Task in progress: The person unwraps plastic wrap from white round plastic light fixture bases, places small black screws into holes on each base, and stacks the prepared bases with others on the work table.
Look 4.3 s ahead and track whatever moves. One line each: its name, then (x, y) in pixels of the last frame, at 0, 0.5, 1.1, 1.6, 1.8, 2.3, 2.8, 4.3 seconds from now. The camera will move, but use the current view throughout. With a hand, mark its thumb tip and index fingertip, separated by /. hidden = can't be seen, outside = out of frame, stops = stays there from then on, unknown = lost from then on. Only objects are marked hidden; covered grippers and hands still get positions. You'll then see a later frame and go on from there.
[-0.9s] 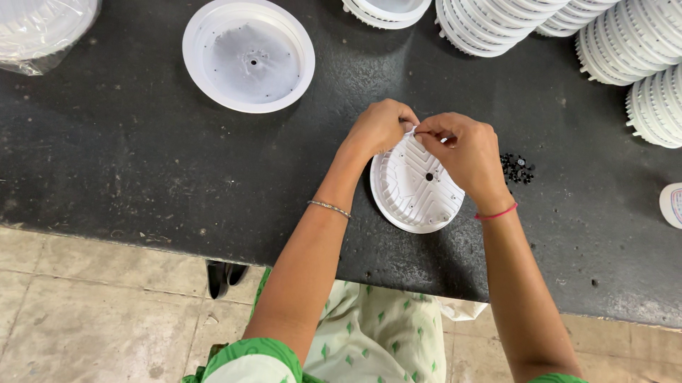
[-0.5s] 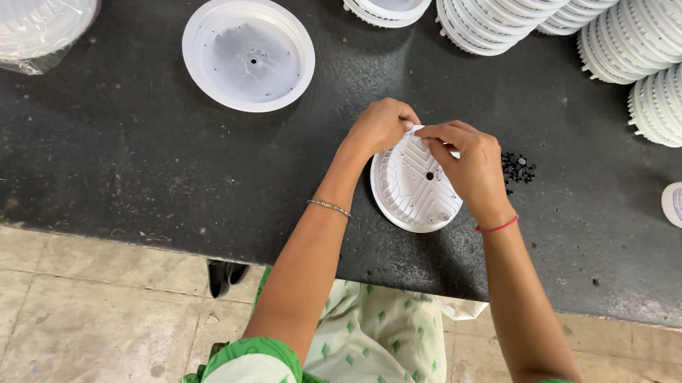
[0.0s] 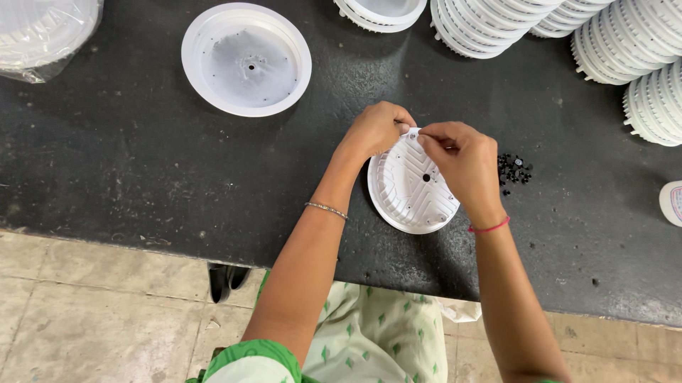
white round plastic fixture base: (416, 183) (417, 181) (429, 181) (496, 9) outside outside (401, 2) (401, 2)
white round plastic fixture base: (246, 60) (246, 60) (246, 60) (246, 60) (246, 60) (246, 60) (246, 60) (427, 182)
small thin metal pin: hidden hidden (496, 245) (476, 240) (475, 239) (473, 238) (471, 231) (471, 221)
left hand: (407, 128)/(412, 128) (405, 128)/(408, 126) (415, 120)/(409, 136) (431, 14)/outside outside (393, 10)/(409, 1) (400, 32)/outside (427, 125)/(424, 128)
right hand: (424, 139)/(425, 131) (428, 122)/(431, 118) (506, 250)/(503, 245) (482, 247)/(484, 238) (481, 245)/(482, 237) (480, 245)/(480, 239) (477, 234)/(477, 235) (478, 224)/(479, 219)

